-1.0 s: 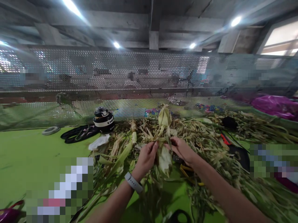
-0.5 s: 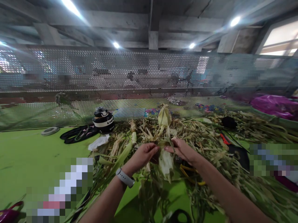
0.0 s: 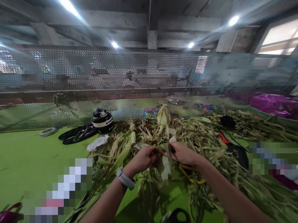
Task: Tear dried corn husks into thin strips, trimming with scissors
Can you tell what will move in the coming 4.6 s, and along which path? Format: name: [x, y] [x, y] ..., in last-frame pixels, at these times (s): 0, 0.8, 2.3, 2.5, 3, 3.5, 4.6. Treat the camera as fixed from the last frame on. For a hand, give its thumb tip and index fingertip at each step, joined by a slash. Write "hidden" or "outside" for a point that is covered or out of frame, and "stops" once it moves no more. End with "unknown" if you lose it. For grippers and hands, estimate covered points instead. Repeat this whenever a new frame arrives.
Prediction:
pale green corn husk strip: [166, 157] [161, 159] [156, 153] [161, 152] [160, 156] [161, 160] [162, 165]
left hand: [164, 155]/[161, 159] [155, 160]/[158, 161] [142, 130]/[143, 136] [156, 143]/[153, 148] [160, 154]/[157, 158] [160, 156]/[159, 161] [161, 160]/[158, 167]
right hand: [163, 157]/[162, 156] [163, 156]/[160, 156] [155, 159]/[160, 160] [157, 154]/[160, 154] [158, 154]/[160, 156] [159, 158]/[160, 161] [160, 161]/[160, 165]

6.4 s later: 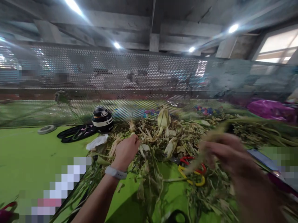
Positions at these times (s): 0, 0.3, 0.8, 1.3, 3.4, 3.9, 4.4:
pale green corn husk strip: [207, 146] [173, 145] [172, 153] [156, 141] [161, 146] [159, 156] [150, 165]
scissors with yellow and red handles: [187, 168] [187, 168] [187, 168] [185, 167] [189, 162] [190, 157] [186, 167]
left hand: [141, 140]/[139, 144] [173, 156]/[172, 164] [173, 166]/[170, 172] [155, 141]/[153, 139] [164, 146]/[162, 145] [157, 145]/[162, 148] [160, 157]/[154, 164]
right hand: [191, 145]/[192, 157] [171, 141]/[176, 153] [167, 147]/[170, 153] [193, 174]/[186, 161] [188, 167]/[183, 163] [183, 153]/[184, 159] [181, 169]/[181, 169]

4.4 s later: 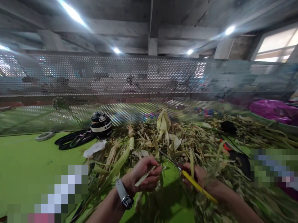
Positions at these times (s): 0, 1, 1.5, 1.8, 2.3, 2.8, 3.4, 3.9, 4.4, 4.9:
pale green corn husk strip: [147, 175] [158, 173] [158, 171] [159, 172] [159, 172] [159, 175] [160, 174] [154, 165] [159, 155] [154, 148]
scissors with yellow and red handles: [186, 175] [188, 169] [188, 171] [188, 170] [188, 163] [181, 172] [180, 178] stops
left hand: [157, 164]/[152, 174] [160, 153]/[168, 163] [158, 153]/[163, 169] [160, 159]/[163, 178] [160, 154]/[164, 166] [157, 149]/[166, 149] [152, 144]/[152, 152] [147, 141]/[149, 147] [141, 138]/[144, 144] [157, 149]/[154, 157]
right hand: [181, 177]/[181, 176] [182, 176]/[187, 174] [186, 176]/[189, 177] [185, 178]/[187, 176] [184, 164]/[187, 169] [183, 163]/[181, 163] [159, 170]/[163, 175] [158, 174]/[158, 172] [160, 167]/[162, 171] [166, 162]/[163, 155]

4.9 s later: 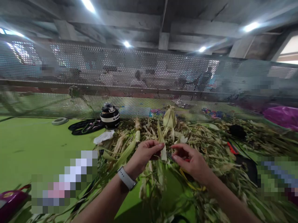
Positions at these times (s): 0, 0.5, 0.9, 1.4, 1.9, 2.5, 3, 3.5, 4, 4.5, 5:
pale green corn husk strip: [162, 142] [169, 139] [168, 139] [171, 136] [171, 138] [172, 137] [172, 137] [171, 137] [173, 137] [172, 137] [175, 137]
left hand: [165, 144]/[161, 151] [171, 152]/[170, 152] [171, 148]/[168, 151] [173, 150]/[172, 151] [173, 153]/[169, 147] [170, 150]/[169, 147] [172, 151]/[172, 152] [173, 152]/[173, 152] [173, 153]/[173, 153] [171, 152]/[170, 151] [174, 153]/[174, 150]
right hand: [173, 157]/[169, 150] [175, 160]/[170, 156] [175, 157]/[173, 157] [175, 152]/[175, 147] [179, 148]/[176, 143] [178, 154]/[175, 151] [181, 159]/[173, 154] [178, 159]/[172, 153] [178, 159]/[173, 155] [179, 157]/[174, 155] [181, 156]/[175, 153]

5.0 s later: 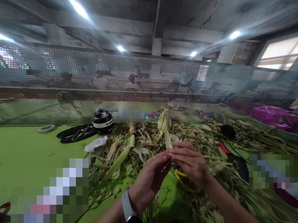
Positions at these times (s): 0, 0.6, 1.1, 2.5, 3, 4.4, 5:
left hand: [167, 156]/[167, 153] [167, 156]/[166, 153] [168, 157]/[168, 153] [166, 155]/[164, 150] [167, 156]/[164, 150] [171, 159]/[171, 155] [173, 159]/[172, 154]
right hand: [175, 158]/[168, 156] [176, 158]/[172, 160] [173, 156]/[171, 157] [173, 151]/[173, 146] [173, 157]/[170, 156] [174, 155]/[175, 158] [173, 155]/[173, 148]

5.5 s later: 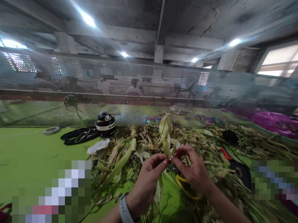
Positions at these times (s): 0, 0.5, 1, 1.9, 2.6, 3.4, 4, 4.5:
right hand: [175, 159]/[176, 154] [175, 161]/[173, 148] [176, 162]/[173, 155] [174, 160]/[174, 161] [174, 158]/[174, 149] [175, 159]/[172, 152] [176, 159]/[174, 157] [175, 162]/[174, 163]

